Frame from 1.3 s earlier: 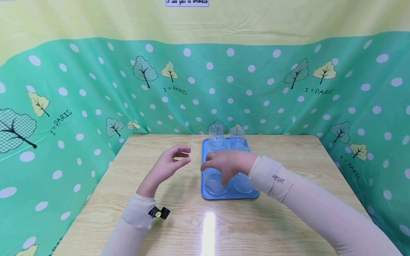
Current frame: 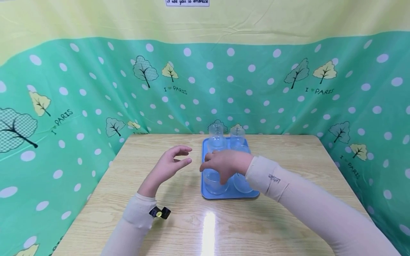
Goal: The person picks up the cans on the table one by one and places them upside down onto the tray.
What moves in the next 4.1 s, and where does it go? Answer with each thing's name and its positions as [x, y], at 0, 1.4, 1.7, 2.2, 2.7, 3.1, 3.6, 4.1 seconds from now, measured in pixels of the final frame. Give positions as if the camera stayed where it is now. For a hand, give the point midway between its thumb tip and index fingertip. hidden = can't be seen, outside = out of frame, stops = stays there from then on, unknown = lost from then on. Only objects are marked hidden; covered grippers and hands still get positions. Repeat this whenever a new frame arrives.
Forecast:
left hand: [189, 156] [191, 157] [192, 158] [194, 160] [196, 161] [198, 162] [203, 165] [208, 168]
right hand: [208, 180] [209, 179] [209, 178] [211, 175] [214, 173] [215, 168] [218, 170] [219, 171]

